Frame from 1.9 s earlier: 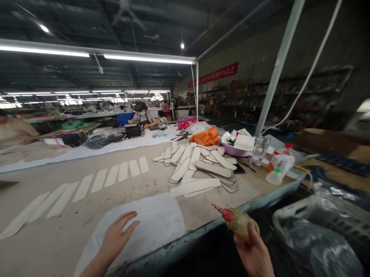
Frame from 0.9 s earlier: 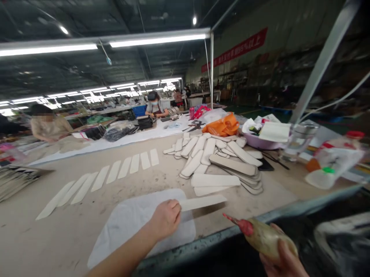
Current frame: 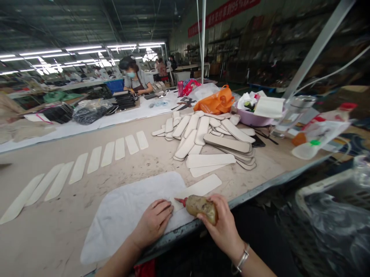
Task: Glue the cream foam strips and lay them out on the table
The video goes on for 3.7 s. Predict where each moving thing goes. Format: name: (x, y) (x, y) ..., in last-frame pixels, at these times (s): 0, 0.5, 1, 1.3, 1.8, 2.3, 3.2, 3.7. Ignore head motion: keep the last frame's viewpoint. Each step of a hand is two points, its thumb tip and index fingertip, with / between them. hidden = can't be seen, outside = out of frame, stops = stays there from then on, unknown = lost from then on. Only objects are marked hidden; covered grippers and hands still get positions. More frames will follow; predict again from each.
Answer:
glue squeeze bottle with red nozzle: (199, 208) (212, 201) (237, 193) (226, 198) (202, 210) (231, 206) (236, 198) (241, 192)
right hand: (202, 212)/(207, 201) (214, 207)/(219, 197) (236, 196)/(245, 188) (227, 204)/(237, 194) (203, 216)/(209, 202) (232, 210)/(238, 200) (238, 202)/(246, 193) (242, 195)/(251, 187)

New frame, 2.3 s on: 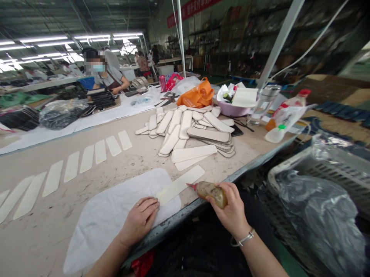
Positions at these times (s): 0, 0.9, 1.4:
glue squeeze bottle with red nozzle: (210, 192) (215, 185) (220, 179)
right hand: (211, 195)/(216, 186) (216, 187)/(223, 179) (220, 181)/(227, 173)

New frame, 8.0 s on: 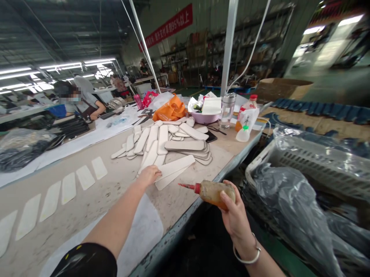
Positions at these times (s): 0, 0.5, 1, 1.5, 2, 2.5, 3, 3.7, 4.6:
glue squeeze bottle with red nozzle: (216, 193) (217, 195) (192, 208) (170, 224) (200, 195) (176, 219) (180, 225) (186, 215) (206, 189)
cream foam strip: (176, 165) (171, 176) (174, 200) (175, 198) (172, 201) stops
left hand: (161, 174)/(160, 176) (157, 194)/(155, 197) (145, 229)/(151, 224) (147, 231)/(152, 227) stops
right hand: (222, 192)/(226, 182) (224, 195)/(227, 184) (194, 211)/(201, 196) (173, 228)/(177, 213) (201, 199)/(207, 189) (179, 223)/(184, 208) (182, 229)/(186, 213) (189, 220)/(193, 206) (207, 190)/(214, 181)

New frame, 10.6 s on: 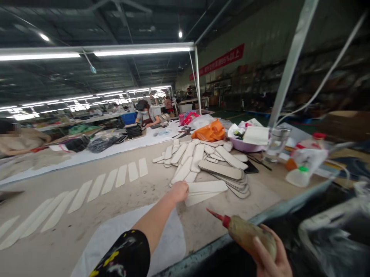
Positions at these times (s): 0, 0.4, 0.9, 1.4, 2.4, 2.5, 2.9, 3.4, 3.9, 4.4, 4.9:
glue squeeze bottle with red nozzle: (250, 236) (251, 241) (218, 233) (205, 236) (232, 225) (223, 228) (204, 239) (230, 238) (216, 238) (245, 224) (243, 223)
cream foam strip: (206, 187) (208, 208) (200, 209) (200, 214) stops
left hand: (189, 191)/(187, 192) (183, 220)/(185, 221) (171, 226)/(178, 220) (174, 237)/(179, 236) stops
right hand: (259, 242)/(264, 230) (260, 243)/(266, 231) (221, 239)/(230, 226) (207, 241)/(214, 229) (230, 228)/(240, 220) (223, 233)/(231, 224) (204, 246)/(211, 232) (231, 241)/(238, 231) (218, 243)/(224, 231) (245, 228)/(255, 221) (242, 225)/(253, 219)

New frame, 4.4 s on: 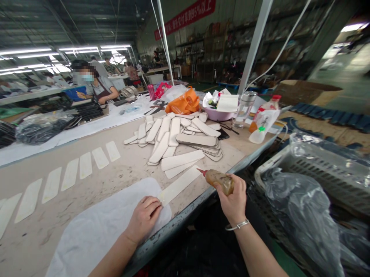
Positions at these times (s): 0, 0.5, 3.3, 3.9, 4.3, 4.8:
glue squeeze bottle with red nozzle: (219, 180) (217, 180) hidden (217, 188) (222, 189) (227, 189)
cream foam strip: (180, 185) (180, 184) outside hidden hidden hidden
left hand: (160, 207)/(163, 206) (160, 207)/(163, 205) outside unknown

